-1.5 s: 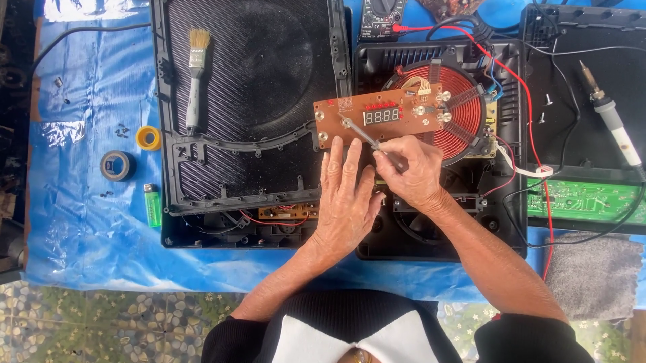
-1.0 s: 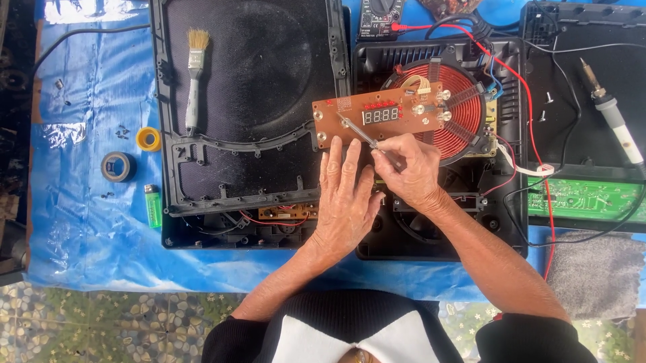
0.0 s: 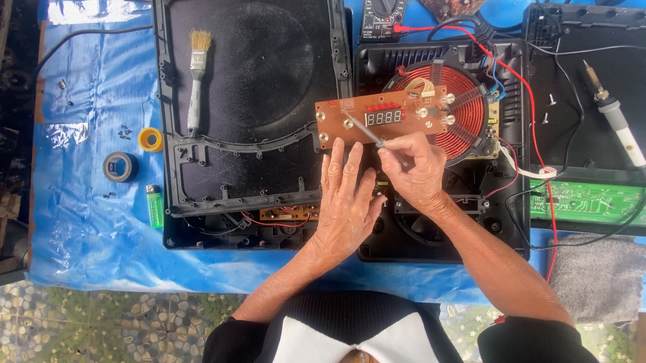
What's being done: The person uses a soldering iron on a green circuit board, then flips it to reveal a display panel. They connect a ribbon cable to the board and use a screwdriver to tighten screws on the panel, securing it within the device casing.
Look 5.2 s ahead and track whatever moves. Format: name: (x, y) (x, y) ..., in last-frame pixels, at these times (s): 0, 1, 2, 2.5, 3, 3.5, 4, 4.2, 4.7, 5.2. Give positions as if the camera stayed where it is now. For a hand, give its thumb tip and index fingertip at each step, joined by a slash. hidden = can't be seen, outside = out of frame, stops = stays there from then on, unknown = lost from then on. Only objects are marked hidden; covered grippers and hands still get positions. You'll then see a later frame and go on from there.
thin metal screwdriver: (374, 139) (370, 146) (371, 140) (371, 140) (372, 141) (361, 152) (359, 156) (360, 158) (358, 156) (360, 152)
left hand: (383, 196)/(372, 171) (382, 199)/(372, 171) (381, 203)/(372, 174) (379, 203)/(372, 175) (379, 206)/(374, 176) (376, 204)/(369, 187) (350, 193)/(339, 171) stops
right hand: (379, 148)/(386, 146) (377, 149)/(383, 149) (376, 146)/(383, 143) (372, 147)/(382, 145) (375, 146)/(384, 145) (367, 157)/(373, 150) (365, 160)/(370, 155) (362, 163)/(366, 158) (367, 159)/(370, 155) (366, 159)/(373, 153)

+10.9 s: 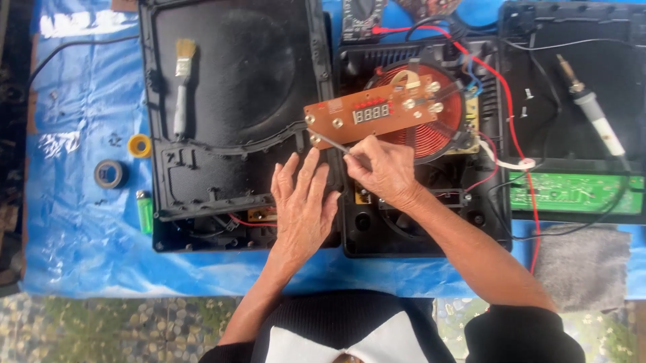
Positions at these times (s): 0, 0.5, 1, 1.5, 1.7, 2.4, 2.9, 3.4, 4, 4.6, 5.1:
thin metal screwdriver: (341, 148) (341, 148) (350, 143) (348, 137) (343, 139) (343, 138) (350, 135) (345, 141) (341, 144) (350, 136) (344, 139)
right hand: (346, 155)/(355, 154) (348, 155)/(355, 153) (356, 151)/(361, 147) (355, 147)/(362, 142) (350, 146)/(358, 143) (346, 146)/(355, 143) (356, 145)/(361, 143) (351, 148)/(358, 145) (346, 148)/(354, 145) (357, 140)/(364, 140) (348, 145)/(356, 143)

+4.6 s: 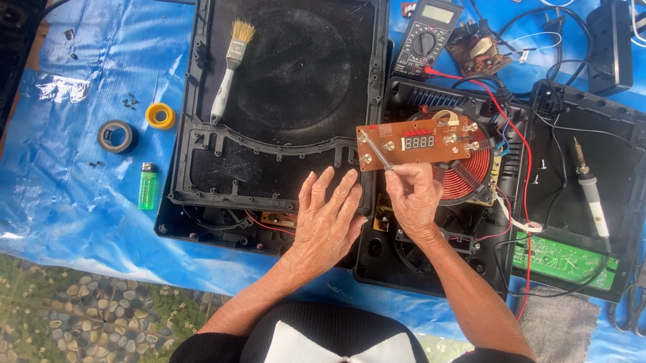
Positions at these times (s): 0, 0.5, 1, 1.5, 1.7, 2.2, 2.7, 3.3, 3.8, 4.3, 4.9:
brown display circuit board: (416, 142) (416, 142) (416, 142) (416, 142) (416, 142) (416, 142) (416, 143) (417, 144) (417, 150) (411, 163) (407, 168)
thin metal screwdriver: (385, 162) (378, 164) (377, 163) (378, 164) (382, 161) (387, 162) (384, 164) (389, 164) (387, 175) (378, 183) (377, 187)
left hand: (363, 216)/(358, 187) (363, 216)/(359, 188) (363, 216)/(359, 188) (369, 218)/(365, 190) (370, 218)/(368, 190) (359, 182)/(361, 119) (356, 179)/(365, 121) (367, 181)/(371, 117) (374, 194)/(373, 141) (383, 213)/(363, 146) (369, 218)/(354, 165)
right hand: (391, 169)/(397, 170) (380, 170)/(389, 171) (382, 170)/(389, 171) (384, 172)/(391, 171) (388, 171)/(395, 170) (392, 171)/(399, 170) (391, 174)/(399, 172) (393, 176)/(403, 175) (392, 183)/(400, 181) (385, 192)/(391, 183) (383, 194)/(388, 186)

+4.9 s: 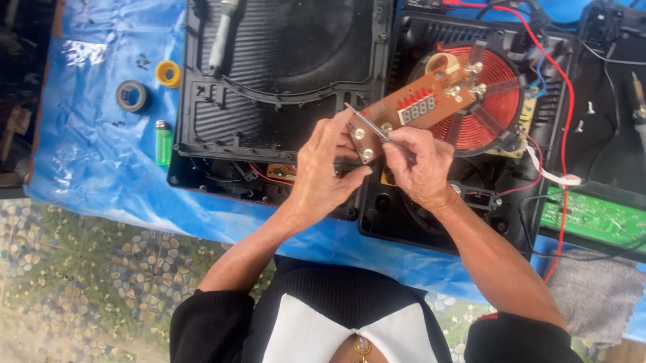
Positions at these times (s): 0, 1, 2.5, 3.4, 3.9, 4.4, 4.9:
brown display circuit board: (414, 111) (411, 103) stops
thin metal screwdriver: (381, 133) (417, 161) (409, 167) (416, 164) stops
left hand: (369, 166)/(350, 106) (387, 176)/(360, 130) (372, 154)/(365, 137) stops
right hand: (387, 141)/(392, 132) (416, 173)/(428, 166) (409, 178)/(418, 172) (416, 174)/(422, 166) stops

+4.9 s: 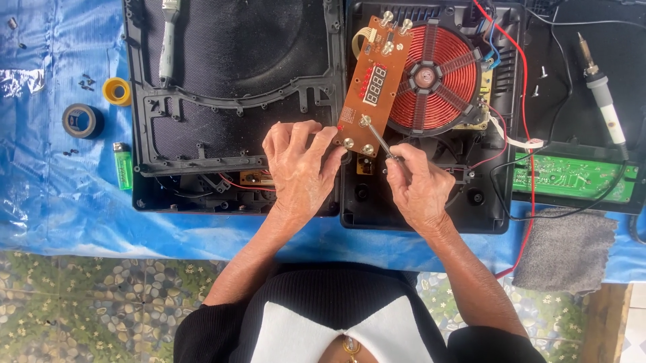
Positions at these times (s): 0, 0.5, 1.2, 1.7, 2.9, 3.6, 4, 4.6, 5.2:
brown display circuit board: (373, 86) (374, 86) (378, 83) (368, 103) (357, 130) (335, 143) (344, 173) (331, 204) (323, 215)
thin metal screwdriver: (387, 149) (386, 147) (383, 152) (383, 155) (355, 179) (401, 164) (429, 140) (397, 155) (398, 160)
left hand: (343, 146)/(335, 131) (343, 146)/(334, 132) (353, 143)/(343, 141) (311, 131)/(316, 126) (296, 135)/(302, 129) (263, 132)/(272, 130) (272, 166)/(282, 171) (253, 190)/(261, 188) (239, 206)/(248, 182)
right hand: (391, 159)/(393, 151) (390, 159)/(394, 150) (381, 169)/(389, 153) (386, 165)/(391, 153) (360, 187)/(362, 175) (407, 177)/(413, 164) (431, 160)/(429, 147) (407, 171)/(393, 160) (398, 182)/(394, 168)

